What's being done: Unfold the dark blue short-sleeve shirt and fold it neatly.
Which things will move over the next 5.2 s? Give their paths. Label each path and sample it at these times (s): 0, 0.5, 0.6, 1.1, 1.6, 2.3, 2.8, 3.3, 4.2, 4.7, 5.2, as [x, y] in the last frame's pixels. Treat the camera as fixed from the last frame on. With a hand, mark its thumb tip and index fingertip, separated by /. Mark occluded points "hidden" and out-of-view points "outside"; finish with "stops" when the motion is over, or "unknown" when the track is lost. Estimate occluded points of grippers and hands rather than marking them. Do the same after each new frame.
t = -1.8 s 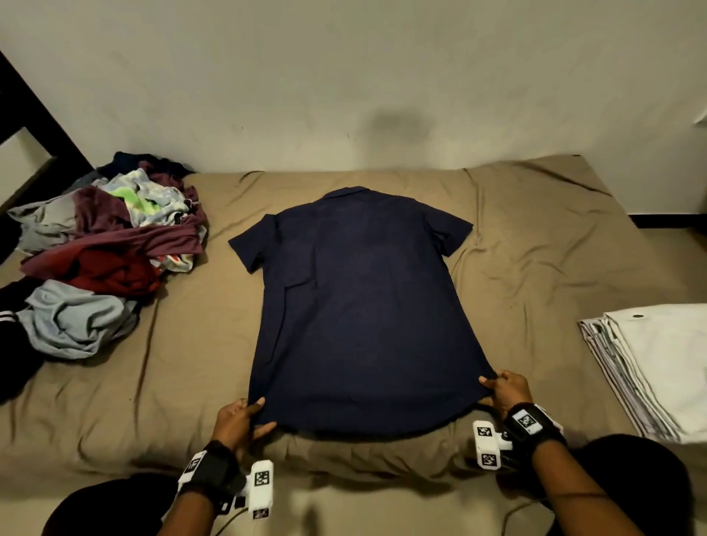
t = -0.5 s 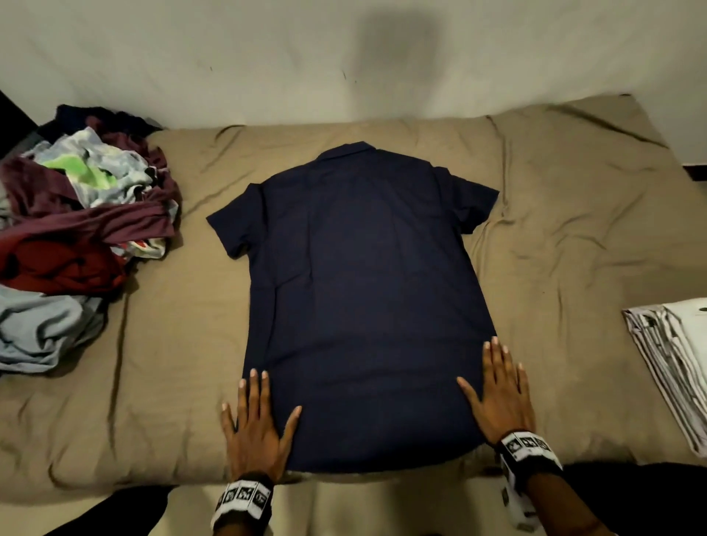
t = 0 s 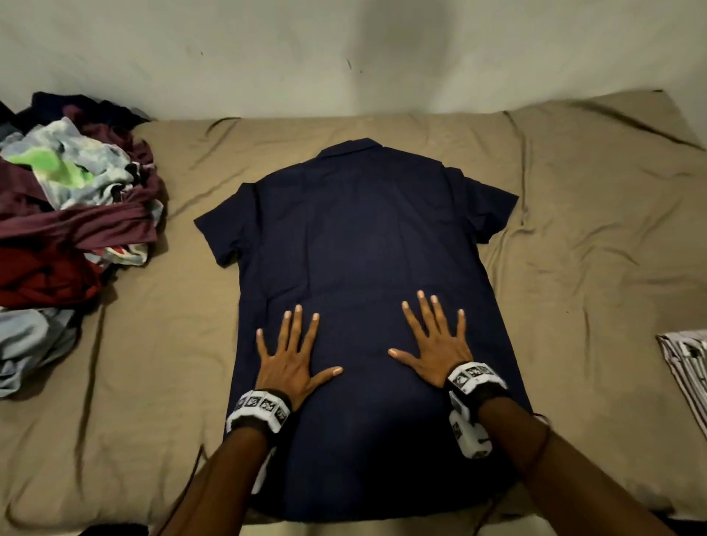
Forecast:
dark blue short-sleeve shirt: [365, 315] [365, 315] [365, 315] [365, 315] [365, 315] [365, 315] [410, 281] [417, 298] [430, 297] [413, 301] [410, 310]
left hand: [339, 366]/[312, 317] [355, 310]/[322, 258] [356, 299]/[335, 246] [318, 241]/[267, 202] [294, 208]/[269, 179] [256, 418]/[226, 412] [260, 408]/[255, 393] [277, 411]/[261, 375] unknown
right hand: [393, 347]/[411, 302] [399, 302]/[427, 254] [379, 289]/[399, 240] [420, 232]/[443, 199] [419, 201]/[435, 169] [217, 273]/[215, 226] [207, 221]/[212, 217] [276, 173]/[281, 171] [375, 189]/[379, 179] [375, 336]/[375, 346] [365, 448]/[371, 455]

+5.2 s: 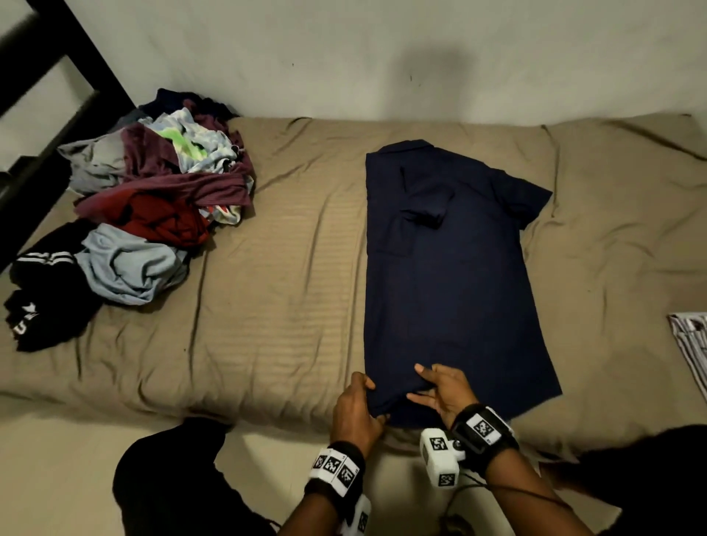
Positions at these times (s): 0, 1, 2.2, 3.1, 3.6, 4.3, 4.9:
dark blue short-sleeve shirt: [450, 282] [450, 283] [438, 243] [441, 246] [438, 244] [436, 225] [438, 233]
left hand: [386, 421]/[372, 389] [400, 402]/[386, 354] [377, 310]/[377, 295] [376, 311]/[375, 296] [398, 261]/[382, 209] [367, 180]/[378, 196] [375, 201]/[368, 214]
right hand: [414, 370]/[420, 373] [433, 387]/[445, 384] [359, 208]/[373, 178] [446, 182]/[462, 195] [440, 194]/[442, 193] [391, 184]/[388, 183] [378, 214]/[394, 193]

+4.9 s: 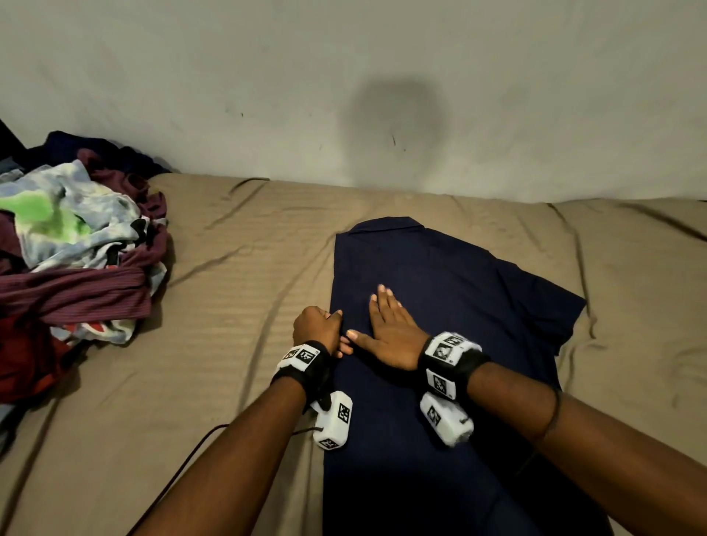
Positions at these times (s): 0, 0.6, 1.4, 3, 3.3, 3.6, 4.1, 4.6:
dark blue short-sleeve shirt: [442, 370] [441, 383] [458, 469] hidden hidden hidden [410, 445] [409, 463]
left hand: [346, 309]/[335, 325] [366, 385]/[337, 323] outside unknown
right hand: [351, 333]/[373, 295] [355, 318]/[390, 275] outside unknown

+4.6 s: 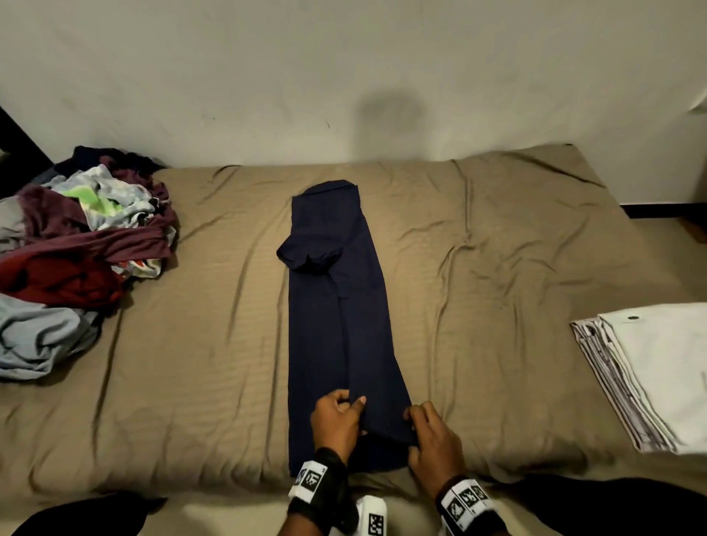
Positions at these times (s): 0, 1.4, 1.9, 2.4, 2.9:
left hand: [362, 399]/[362, 403] [291, 240]/[285, 247] [400, 410]/[394, 344] [397, 284]/[376, 253] unknown
right hand: [415, 466]/[403, 428] [387, 449]/[385, 454] [374, 460]/[401, 417] [380, 399]/[390, 382] unknown

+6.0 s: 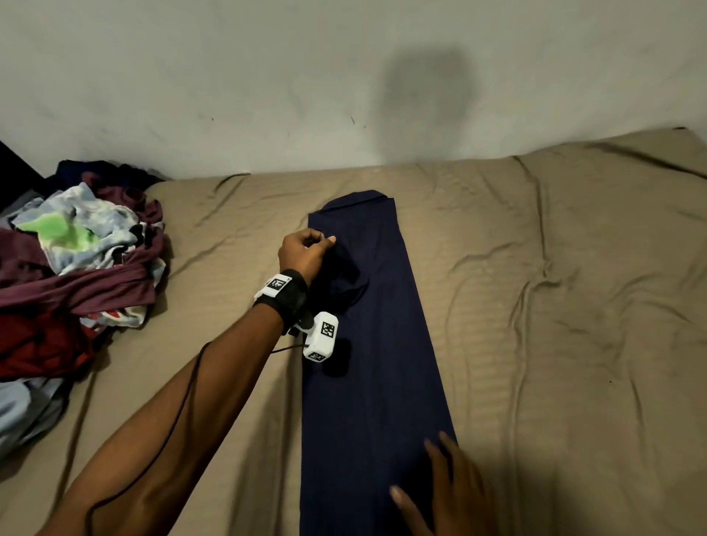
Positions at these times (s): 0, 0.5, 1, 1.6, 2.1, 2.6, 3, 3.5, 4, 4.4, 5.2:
dark blue short-sleeve shirt: [368, 348] [370, 347] [371, 342] [375, 340] [378, 348] [378, 348] [378, 348] [378, 348] [377, 352] [379, 429] [374, 368]
left hand: [333, 237]/[327, 247] [321, 271]/[311, 277] [374, 246]/[362, 260] [369, 323]/[363, 306] [358, 344]/[367, 303] [305, 468]/[316, 395] outside/[301, 529] outside/[337, 535] outside outside [303, 480]/outside
right hand: [403, 485]/[426, 463] [314, 339]/[334, 283] [394, 254]/[383, 263] [396, 285]/[413, 278] [351, 277]/[354, 242] [410, 363]/[437, 329] outside/[492, 520] outside/[449, 516] outside/[435, 519] outside [450, 518]/[469, 521]

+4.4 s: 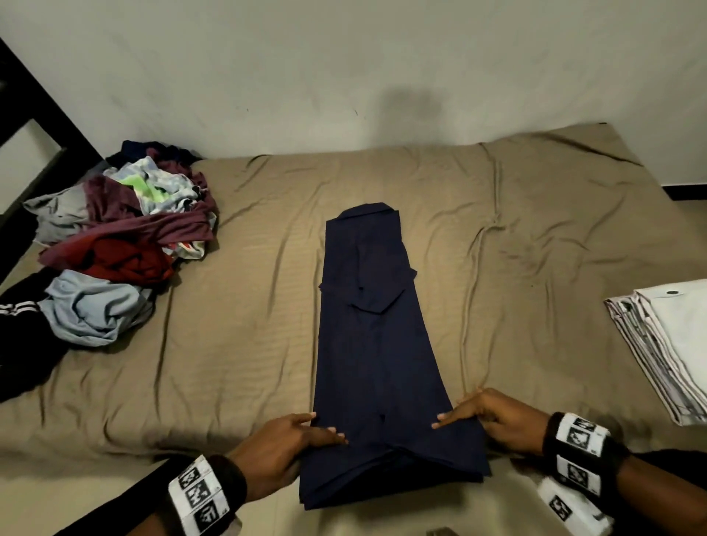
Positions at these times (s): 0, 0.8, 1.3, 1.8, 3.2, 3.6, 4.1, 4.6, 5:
dark blue short-sleeve shirt: [376, 348] [372, 303] [372, 317] [373, 321] [370, 320] [370, 320] [372, 319] [374, 329] [373, 331]
left hand: [304, 448]/[352, 440] [332, 323]/[329, 354] [340, 391]/[330, 404] [323, 387]/[310, 411] [318, 345]/[314, 319] [321, 398]/[333, 348] [315, 360]/[333, 349] [319, 303]/[332, 324] [324, 325]/[331, 328]
right hand: [473, 422]/[433, 422] [422, 354]/[434, 356] [434, 390]/[437, 393] [430, 401]/[443, 404] [414, 353]/[417, 316] [429, 381]/[418, 346] [435, 352]/[413, 337] [414, 306]/[405, 311] [422, 328]/[416, 320]

